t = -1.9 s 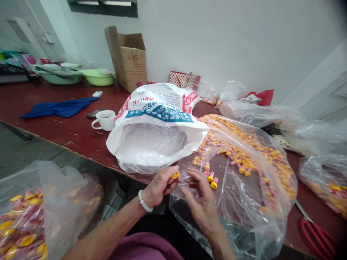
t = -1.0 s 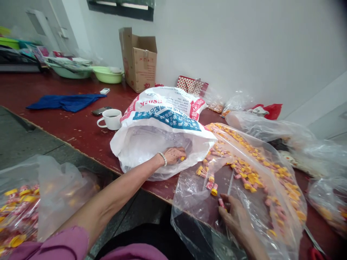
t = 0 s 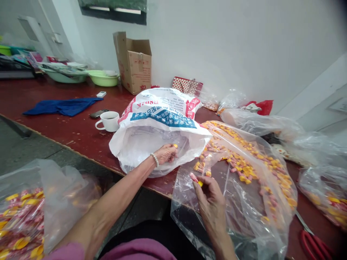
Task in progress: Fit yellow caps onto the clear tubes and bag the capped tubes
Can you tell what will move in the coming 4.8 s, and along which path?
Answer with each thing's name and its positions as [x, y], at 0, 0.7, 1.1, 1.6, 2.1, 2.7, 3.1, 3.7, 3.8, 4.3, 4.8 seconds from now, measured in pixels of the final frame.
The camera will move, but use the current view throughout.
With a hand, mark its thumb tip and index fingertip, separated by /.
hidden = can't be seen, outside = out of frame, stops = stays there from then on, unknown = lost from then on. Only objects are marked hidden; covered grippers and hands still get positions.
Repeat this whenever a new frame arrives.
clear tube with yellow cap: [175, 147] [160, 165] [166, 176] [176, 186] [175, 187] [173, 187] [157, 141] [174, 140] [168, 144] [166, 181] [163, 185]
yellow cap with pink stem: [206, 192] [186, 179] [202, 176] [187, 180] [187, 180] [182, 184] [163, 140] [176, 140] [172, 145] [175, 181] [172, 186]
clear plastic tube: hidden [171, 175] [183, 179] [182, 192] [182, 191] [179, 196] [162, 144] [167, 162] [168, 166] [173, 186] [170, 192]
yellow cap with pink stem: [208, 173] [208, 173] [208, 173] [208, 173] [208, 173] [208, 173] [208, 179] [221, 184] [220, 183] [188, 178] [183, 183]
clear plastic tube: hidden hidden hidden hidden hidden hidden hidden hidden hidden [178, 188] [177, 197]
left hand: [179, 151]/[178, 151] [170, 169]/[169, 166] [177, 181]/[178, 178] [187, 194]/[189, 196] [186, 194]/[190, 198] [185, 195]/[187, 192] [169, 145]/[166, 141] [177, 144]/[175, 142] [174, 150]/[172, 147] [180, 194]/[181, 187] [179, 199]/[178, 194]

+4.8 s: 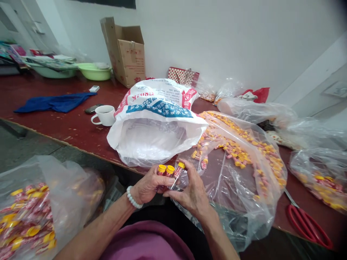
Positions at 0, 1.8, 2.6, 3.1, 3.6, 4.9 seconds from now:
yellow cap with pink stem: hidden hidden hidden [208, 165] [208, 171] [207, 179]
clear plastic tube: hidden hidden hidden hidden [154, 126] [160, 150]
right hand: [165, 193]/[179, 160] [161, 179]/[163, 167] [202, 164]/[201, 158] [206, 164]/[207, 161] [211, 169]/[207, 164] [213, 179]/[213, 174]

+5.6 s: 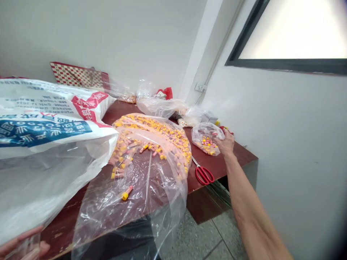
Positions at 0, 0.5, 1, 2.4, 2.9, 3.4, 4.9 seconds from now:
yellow cap with pink stem: [127, 194] [125, 196] hidden hidden [145, 182] [115, 172] [124, 191]
clear plastic tube: [21, 253] outside outside hidden [141, 188] [115, 181] [122, 203]
right hand: [217, 133]/[222, 126] [128, 197]/[125, 193] [141, 179]/[138, 174] [163, 134]/[167, 131] unknown

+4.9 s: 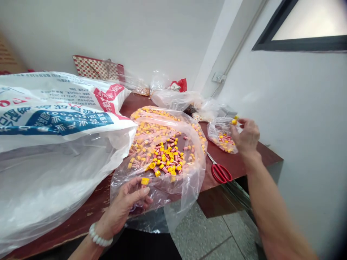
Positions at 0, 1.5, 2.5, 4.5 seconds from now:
yellow cap with pink stem: [145, 183] [127, 215] [94, 230] hidden
clear plastic tube: [143, 194] [119, 224] [93, 247] hidden
yellow cap with pink stem: hidden [137, 203] [114, 222] hidden
left hand: [149, 187]/[149, 183] [132, 224]/[137, 209] [118, 234]/[119, 232] unknown
right hand: [232, 127]/[237, 124] [140, 206]/[132, 200] outside/[104, 213] [161, 174]/[156, 170]

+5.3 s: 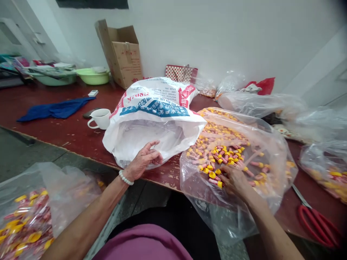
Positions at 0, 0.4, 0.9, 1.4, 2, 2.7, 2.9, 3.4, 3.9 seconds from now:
yellow cap with pink stem: hidden [206, 163] [172, 185] [164, 173] [158, 125] [173, 163] [169, 159] [169, 172] [169, 174]
clear plastic tube: [156, 158] [169, 178] [166, 191] [160, 179] [164, 173] [168, 167] [169, 168] [168, 181] [167, 186]
yellow cap with pink stem: hidden hidden hidden hidden hidden [199, 165] [195, 175] [193, 173] [186, 175]
clear plastic tube: hidden hidden hidden hidden hidden [179, 165] [177, 166] [179, 179] [180, 185]
left hand: [159, 152]/[160, 142] [172, 184]/[174, 177] [174, 174]/[177, 187] [169, 164]/[169, 174] [161, 130]/[159, 129] [180, 171]/[181, 163] [181, 167]/[180, 153] [185, 179]/[184, 178] [183, 180]/[185, 183]
right hand: [220, 172]/[219, 174] [206, 168]/[207, 160] [170, 194]/[172, 181] [207, 172]/[205, 166] [209, 173]/[211, 167] [209, 158]/[207, 157] [201, 168]/[199, 166] [200, 166]/[198, 165] [172, 194]/[187, 172]

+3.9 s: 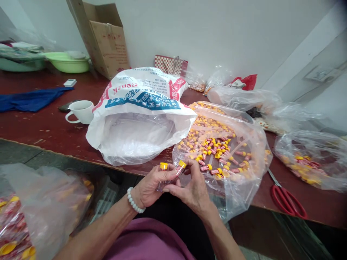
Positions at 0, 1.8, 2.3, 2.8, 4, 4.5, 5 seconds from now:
yellow cap with pink stem: hidden hidden hidden [203, 156] [171, 159] [163, 152] [169, 154]
yellow cap with pink stem: hidden hidden hidden hidden hidden [202, 162] [185, 173]
left hand: [178, 172]/[179, 174] [41, 153]/[43, 145] unknown
right hand: [167, 186]/[181, 164] [195, 157]/[196, 156] [199, 156]/[198, 153] [204, 155]/[203, 151] [171, 172]/[172, 158] [204, 167]/[200, 165] [184, 172]/[183, 169]

